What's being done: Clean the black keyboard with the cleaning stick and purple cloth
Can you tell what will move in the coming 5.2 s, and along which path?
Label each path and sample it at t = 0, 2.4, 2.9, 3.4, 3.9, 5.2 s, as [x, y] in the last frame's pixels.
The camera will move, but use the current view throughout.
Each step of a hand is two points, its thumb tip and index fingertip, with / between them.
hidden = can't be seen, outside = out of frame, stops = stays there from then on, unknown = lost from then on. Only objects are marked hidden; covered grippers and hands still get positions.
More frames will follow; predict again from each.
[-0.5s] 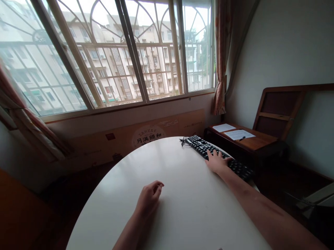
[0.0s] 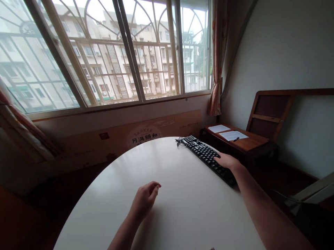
black keyboard: [210, 157] hidden [99, 205] [93, 205] stops
right hand: [215, 155]/[217, 153] [176, 175]/[172, 170] [176, 176]/[171, 172] [176, 174]/[172, 171] [177, 178]/[171, 174] [180, 177]/[174, 177]

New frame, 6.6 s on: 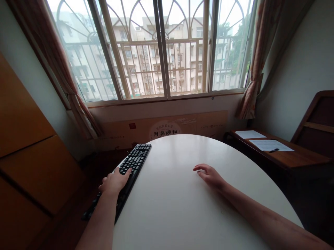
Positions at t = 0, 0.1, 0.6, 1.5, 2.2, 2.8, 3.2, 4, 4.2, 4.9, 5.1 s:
black keyboard: [124, 176] [124, 176] [138, 176] [196, 192] [201, 196] [199, 194] stops
toothbrush-like cleaning stick: hidden hidden hidden outside outside outside outside outside outside [188, 238] [189, 245]
left hand: [130, 168]/[118, 169] [129, 168]/[118, 169] [143, 168]/[134, 166] [188, 192]/[188, 176] [173, 181]/[167, 185] [172, 180]/[168, 182] [157, 168]/[152, 178] [148, 165]/[146, 176] [145, 164]/[145, 174] [146, 167]/[143, 175] [150, 169]/[146, 177]
right hand: [199, 173]/[194, 171] [199, 173]/[194, 171] [199, 173]/[193, 172] [202, 172]/[196, 168] [195, 206]/[192, 206] outside outside outside outside [198, 240]/[194, 237] [199, 245]/[196, 242]

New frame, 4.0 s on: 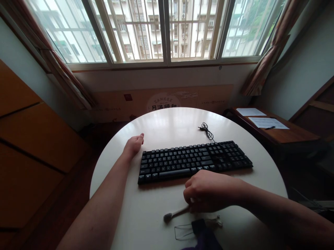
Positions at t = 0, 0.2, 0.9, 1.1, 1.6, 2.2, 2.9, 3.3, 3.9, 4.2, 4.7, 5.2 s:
black keyboard: [195, 161] [195, 161] [195, 161] [195, 161] [195, 161] [195, 161] [194, 162] [193, 162] [194, 164] [195, 165] [192, 168] [192, 167]
toothbrush-like cleaning stick: [187, 210] [187, 210] [182, 193] [183, 198] [178, 178] [183, 192] [179, 192] [174, 174] [189, 146] [189, 144] [177, 144] [239, 137]
left hand: [143, 134]/[142, 144] [141, 134]/[141, 143] [142, 136]/[139, 143] [145, 138]/[142, 145] [148, 141]/[144, 147] [151, 146]/[143, 151] [151, 151]/[148, 153] [150, 152]/[150, 154] [151, 152]/[150, 155] [151, 148]/[149, 155] [146, 153]/[146, 155] [149, 155]/[149, 155]
right hand: [195, 209]/[197, 205] [195, 209]/[196, 206] [190, 194]/[187, 192] [191, 197]/[188, 195] [188, 181]/[185, 178] [190, 193]/[186, 193] [193, 191]/[180, 193] [186, 174]/[176, 173] [194, 148]/[191, 148] [194, 147]/[190, 145] [188, 146]/[179, 142] [246, 149]/[238, 136]

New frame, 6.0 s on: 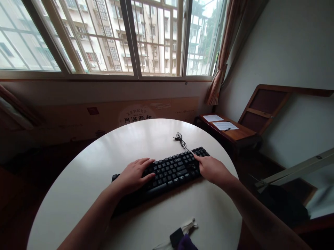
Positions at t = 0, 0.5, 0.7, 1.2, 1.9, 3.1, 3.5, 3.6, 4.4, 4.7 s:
toothbrush-like cleaning stick: [195, 156] [211, 179] [221, 188] [195, 155] [218, 178] [209, 187] [184, 159] [183, 159] [212, 162] [201, 156]
right hand: [201, 163]/[194, 155] [220, 189]/[208, 177] [229, 197]/[215, 184] [200, 159]/[192, 154] [228, 194]/[212, 181] [222, 205]/[204, 187] [189, 165]/[182, 157] [188, 165]/[181, 157] [220, 172]/[208, 162] [204, 160]/[197, 154]

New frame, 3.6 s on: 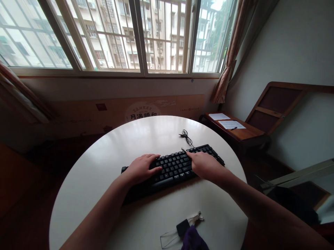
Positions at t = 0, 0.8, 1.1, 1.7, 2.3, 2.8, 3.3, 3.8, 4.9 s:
toothbrush-like cleaning stick: [189, 155] [219, 158] [207, 152] [213, 152] [220, 149] [236, 166] [225, 184] [217, 173] [236, 170]
right hand: [194, 161]/[187, 153] [227, 168]/[214, 158] [210, 157]/[203, 151] [216, 156]/[208, 150] [222, 152]/[216, 148] [243, 172]/[231, 166] [236, 190]/[219, 177] [229, 176]/[214, 173] [249, 172]/[234, 169]

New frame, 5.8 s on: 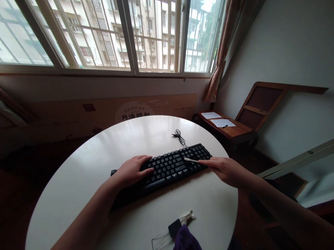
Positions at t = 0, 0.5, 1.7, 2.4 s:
toothbrush-like cleaning stick: [201, 162] [204, 162] [203, 166] [213, 164]
right hand: [211, 167]/[198, 162] [219, 169]/[203, 161] [216, 169]/[198, 166] [222, 168]/[208, 165]

